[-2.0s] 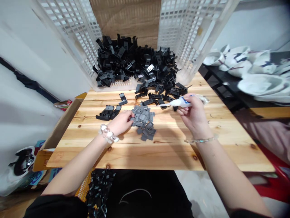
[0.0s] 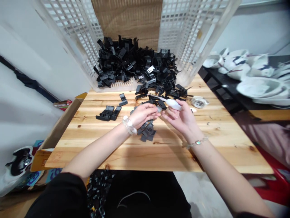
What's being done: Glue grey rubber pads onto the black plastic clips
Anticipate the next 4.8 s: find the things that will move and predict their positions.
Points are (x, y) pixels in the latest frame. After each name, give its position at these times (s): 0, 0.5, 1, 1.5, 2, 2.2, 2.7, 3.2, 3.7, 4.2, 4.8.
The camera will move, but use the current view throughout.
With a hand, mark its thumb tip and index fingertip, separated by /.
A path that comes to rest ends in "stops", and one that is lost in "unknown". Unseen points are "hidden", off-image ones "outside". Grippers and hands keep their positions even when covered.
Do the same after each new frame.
white glue bottle with blue label: (173, 105) (173, 105) (177, 102) (185, 100) (182, 102) stops
grey rubber pad: (159, 110) (165, 110) (170, 111) (177, 109) (174, 110) stops
black plastic clip: (148, 102) (148, 102) (150, 102) (147, 113) (139, 148) (136, 162) (136, 152) (138, 149) (135, 144) (133, 146) (133, 137)
left hand: (158, 109)/(157, 109) (169, 114)/(168, 114) (149, 107)/(146, 103) (147, 113)/(144, 110) (147, 163)/(152, 150) (139, 150)/(138, 150) (136, 146)/(135, 138) (136, 155)/(144, 149) (142, 151)/(143, 153) (125, 139)/(124, 145) (131, 141)/(133, 137)
right hand: (175, 100)/(179, 107) (175, 100)/(178, 106) (180, 99)/(183, 105) (188, 95)/(194, 103) (184, 97)/(189, 105) (182, 97)/(187, 105) (184, 96)/(189, 104) (183, 97)/(188, 104) stops

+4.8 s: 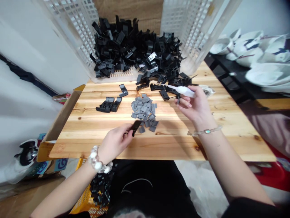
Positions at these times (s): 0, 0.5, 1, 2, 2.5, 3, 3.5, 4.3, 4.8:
white glue bottle with blue label: (185, 91) (188, 93) (185, 97) (181, 99) (181, 99) (182, 99) (181, 100) (181, 99) (166, 102)
grey rubber pad: (177, 101) hidden hidden hidden hidden hidden hidden hidden (160, 113)
black plastic clip: (135, 127) (147, 117) (148, 126) (146, 127) (146, 127) (146, 127) (146, 127) (146, 126) (142, 115)
left hand: (133, 132)/(135, 127) (147, 123)/(151, 118) (150, 131)/(151, 127) (149, 130)/(149, 127) (149, 131)/(150, 127) (149, 131)/(149, 127) (149, 131)/(149, 127) (148, 133)/(149, 126) (146, 124)/(146, 115)
right hand: (188, 85)/(192, 94) (190, 89)/(194, 90) (181, 96)/(184, 94) (177, 98)/(181, 96) (177, 99)/(179, 96) (178, 99)/(180, 96) (177, 100)/(179, 97) (180, 97)/(181, 96) (165, 97)/(169, 102)

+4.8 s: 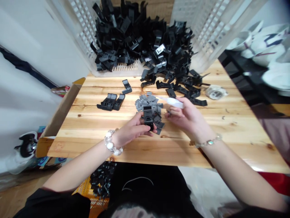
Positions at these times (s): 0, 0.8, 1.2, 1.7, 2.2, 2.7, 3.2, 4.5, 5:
white glue bottle with blue label: (175, 103) (175, 103) (175, 104) (179, 102) (185, 95) (175, 110) stops
grey rubber pad: (168, 114) hidden hidden hidden hidden hidden hidden (158, 114) (158, 114)
black plastic clip: (148, 117) (159, 109) (159, 111) (151, 104) (147, 108) (147, 108) (149, 109) (157, 120) (157, 120)
left hand: (153, 127)/(152, 117) (174, 118)/(168, 115) (173, 119)/(169, 115) (164, 112)/(160, 109) (157, 118)/(156, 113) (157, 118)/(156, 113) (159, 117)/(158, 115) (167, 126)/(161, 126) (167, 127)/(161, 126)
right hand: (175, 98)/(178, 104) (178, 95)/(180, 108) (177, 97)/(181, 112) (182, 94)/(180, 105) (187, 99)/(182, 98) (164, 113)/(167, 114) (160, 122)/(163, 116) (161, 112)/(165, 112) (162, 114)/(164, 111)

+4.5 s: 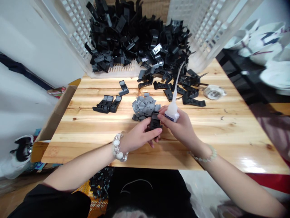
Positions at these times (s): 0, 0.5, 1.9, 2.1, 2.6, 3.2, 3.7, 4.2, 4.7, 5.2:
white glue bottle with blue label: (172, 112) (171, 112) (168, 113) (168, 113) (166, 113) (165, 113) (177, 107) (178, 110) stops
grey rubber pad: (155, 116) (156, 116) (153, 120) (153, 120) (153, 120) (153, 121) (140, 115) (128, 109) stops
black plastic clip: (155, 122) (155, 122) (152, 132) (152, 131) (152, 131) (152, 132) (132, 117) (124, 116) stops
bunch of black clips with grey pads: (104, 104) (104, 104) (104, 104) (104, 104) (104, 104) (104, 104) (104, 104) (105, 103) (75, 136) (54, 184)
black clip with grey pad: (116, 104) (116, 104) (116, 104) (116, 104) (116, 104) (116, 104) (116, 104) (116, 104) (90, 132) (91, 133)
left hand: (164, 130)/(158, 129) (165, 130)/(158, 129) (153, 120)/(147, 120) (153, 119)/(146, 119) (153, 120)/(147, 120) (156, 122)/(151, 122) (139, 108)/(135, 108) (108, 103)/(108, 101) (80, 142)/(80, 131) (60, 184)/(58, 176)
right hand: (158, 115)/(162, 115) (159, 116)/(162, 114) (156, 121)/(155, 117) (156, 121)/(155, 117) (155, 122)/(155, 118) (153, 124)/(156, 120) (162, 114)/(165, 112) stops

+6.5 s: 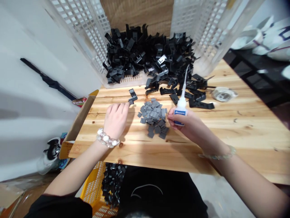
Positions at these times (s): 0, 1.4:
black clip with grey pad: (133, 96) (126, 111)
left hand: (127, 114)/(131, 105) (126, 119)/(127, 111)

